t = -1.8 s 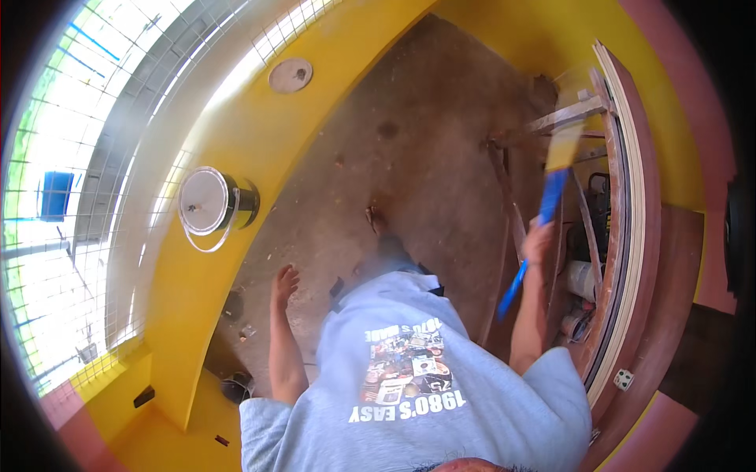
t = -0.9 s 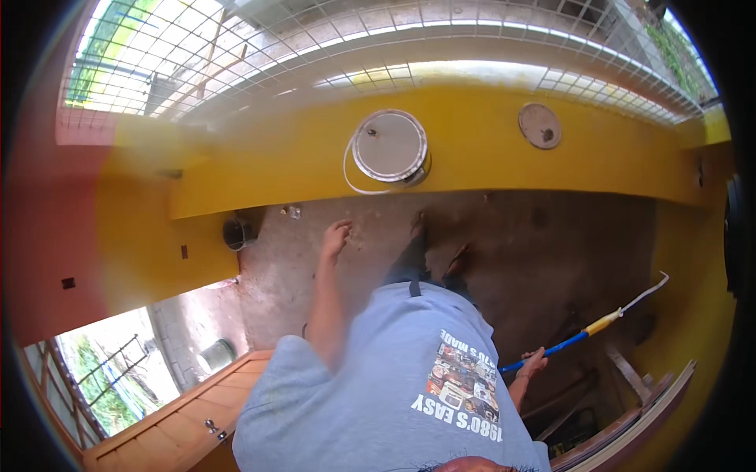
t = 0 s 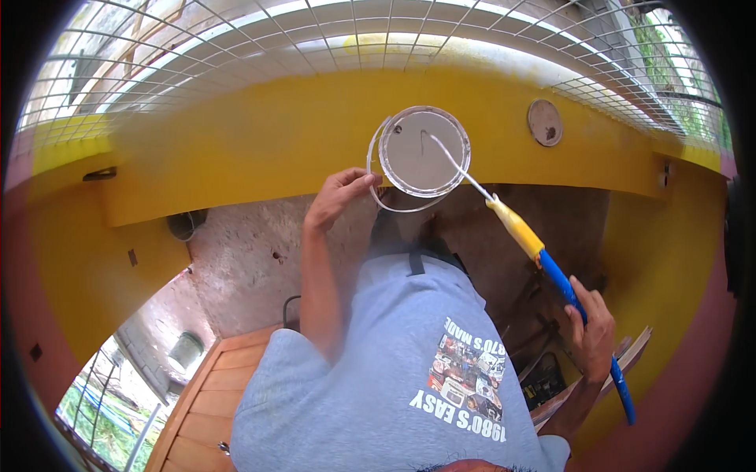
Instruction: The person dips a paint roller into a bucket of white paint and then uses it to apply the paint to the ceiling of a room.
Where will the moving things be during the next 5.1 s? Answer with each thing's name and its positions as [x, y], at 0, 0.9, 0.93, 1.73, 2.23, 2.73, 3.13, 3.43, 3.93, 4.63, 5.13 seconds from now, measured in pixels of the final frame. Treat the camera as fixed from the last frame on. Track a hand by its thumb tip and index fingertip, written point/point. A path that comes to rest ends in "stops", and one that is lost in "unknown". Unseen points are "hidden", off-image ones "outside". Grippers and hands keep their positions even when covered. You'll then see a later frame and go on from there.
paint roller with yellow grip and blue pole: [545, 258] [545, 222] [542, 221] [547, 221] [518, 212] [512, 208] [523, 203] [516, 195] [522, 198] [561, 217] [553, 219]
right hand: [573, 304]/[577, 275] [592, 278]/[595, 240] [589, 275]/[592, 237] [606, 267]/[600, 227] [574, 263]/[574, 224] [571, 256]/[564, 212] [581, 261]/[577, 217] [567, 247]/[567, 207] [569, 250]/[572, 218] [619, 263]/[612, 228] [609, 279]/[603, 234]

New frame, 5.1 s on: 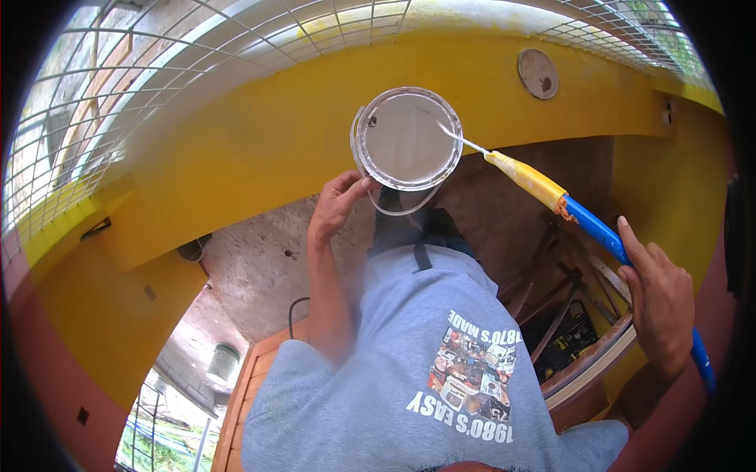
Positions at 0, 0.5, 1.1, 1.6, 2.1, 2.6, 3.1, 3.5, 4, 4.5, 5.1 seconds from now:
paint roller with yellow grip and blue pole: [569, 205] [541, 187] [533, 190] [516, 183] [548, 212] [538, 205] [535, 223] [534, 217] [525, 199] [548, 236] [516, 190]
right hand: [632, 274]/[626, 223] [610, 261]/[599, 206] [596, 254]/[588, 202] [586, 249]/[569, 200] [607, 282]/[604, 231] [594, 273]/[589, 224] [593, 287]/[586, 238] [600, 282]/[592, 232] [577, 267]/[575, 219] [607, 306]/[604, 253] [586, 254]/[574, 200]

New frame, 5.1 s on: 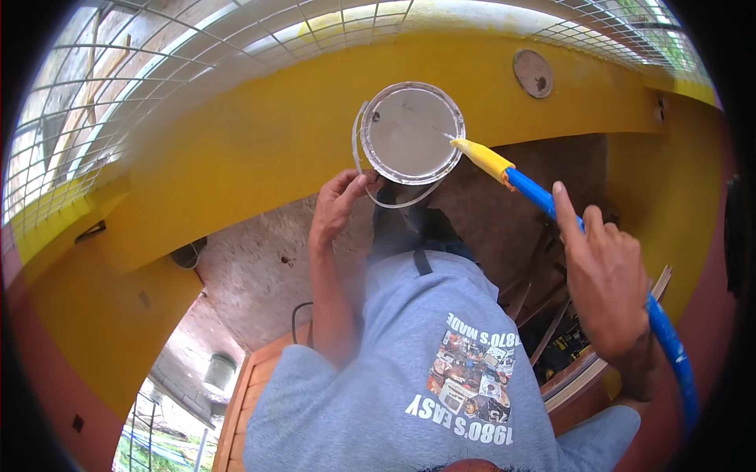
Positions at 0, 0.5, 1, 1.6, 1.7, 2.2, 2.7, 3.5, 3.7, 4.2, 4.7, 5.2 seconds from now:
paint roller with yellow grip and blue pole: [514, 177] [542, 191] [503, 167] [525, 158] [515, 157] [565, 172] [529, 186] [526, 169] [551, 156] [549, 167] [543, 181] [551, 195]
bucket of white paint: [412, 135] [412, 135] [412, 135] [412, 135] [412, 135] [412, 135] [410, 136] [399, 142] [421, 142] [445, 147] stops
left hand: [364, 175]/[373, 172] [362, 177]/[372, 176] [366, 180]/[372, 183] [366, 181]/[373, 189] [368, 181]/[375, 188] [366, 180]/[375, 185] [368, 181]/[374, 188] [380, 188]/[385, 192] [400, 204]/[408, 207] [514, 154]/[527, 141] [491, 193]/[497, 188] [492, 193]/[498, 186]
right hand: [587, 234]/[571, 181] [619, 253]/[605, 197] [586, 196]/[567, 151] [601, 217]/[590, 170] [584, 214]/[576, 166] [653, 211]/[633, 172] [617, 240]/[599, 184] [625, 233]/[606, 172] [630, 221]/[611, 161] [632, 223]/[611, 179] [608, 238]/[590, 196] [619, 257]/[608, 214]

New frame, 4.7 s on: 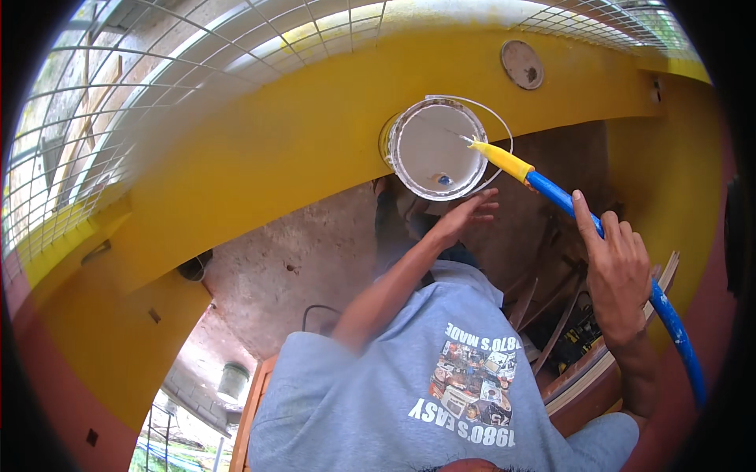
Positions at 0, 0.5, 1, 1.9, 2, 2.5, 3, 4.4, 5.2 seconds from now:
paint roller with yellow grip and blue pole: [533, 178] [542, 192] [546, 187] [543, 217] [539, 219] [543, 228] [536, 211] [558, 217] [559, 216]
right hand: [605, 233]/[582, 190] [617, 252]/[602, 208] [611, 246]/[601, 203] [592, 275]/[588, 234] [586, 276]/[582, 236] [594, 276]/[584, 243] [592, 258]/[579, 224] [608, 269]/[598, 230] [610, 275]/[604, 230]

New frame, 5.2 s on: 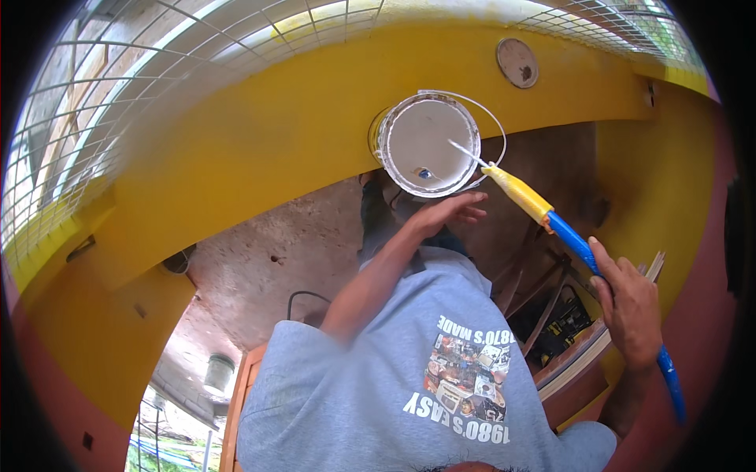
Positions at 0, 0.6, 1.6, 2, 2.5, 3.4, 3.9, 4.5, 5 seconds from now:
paint roller with yellow grip and blue pole: [553, 219] [584, 174] [582, 141] [479, 222] [385, 225] [361, 198] [365, 191] [370, 183] [379, 189]
bucket of white paint: [428, 145] [428, 145] [432, 200] [386, 276] [330, 243] [315, 220] stops
left hand: [478, 191]/[484, 188] [507, 207]/[503, 187] [448, 229]/[441, 219] [393, 300]/[386, 293] [333, 257]/[333, 250] [348, 238]/[333, 232] [349, 247]/[332, 247] [342, 267]/[325, 276] [351, 277]/[337, 285]
right hand: [600, 281]/[597, 237] [651, 218]/[638, 183] [644, 117]/[634, 108] [530, 199]/[517, 187] [413, 223]/[409, 216] [384, 194]/[374, 186] [390, 183]/[377, 178] [395, 175]/[384, 172] [401, 179]/[396, 181]

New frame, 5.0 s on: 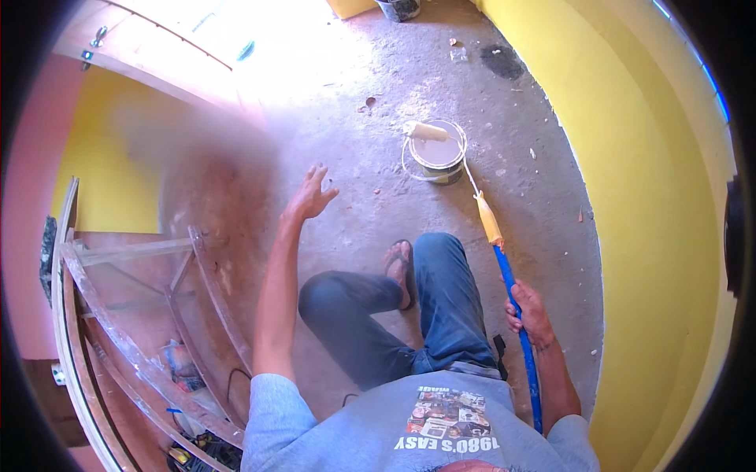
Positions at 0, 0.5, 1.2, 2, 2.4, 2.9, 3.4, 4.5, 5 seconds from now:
left hand: [337, 188]/[324, 166] [350, 205]/[342, 188] [357, 203]/[349, 190] [361, 204]/[354, 192] stops
right hand: [516, 286]/[505, 278] [507, 283]/[488, 285] [506, 281]/[505, 284] [507, 285]/[508, 291] [509, 288]/[508, 295] [508, 288]/[507, 293] [508, 289]/[506, 291] stops

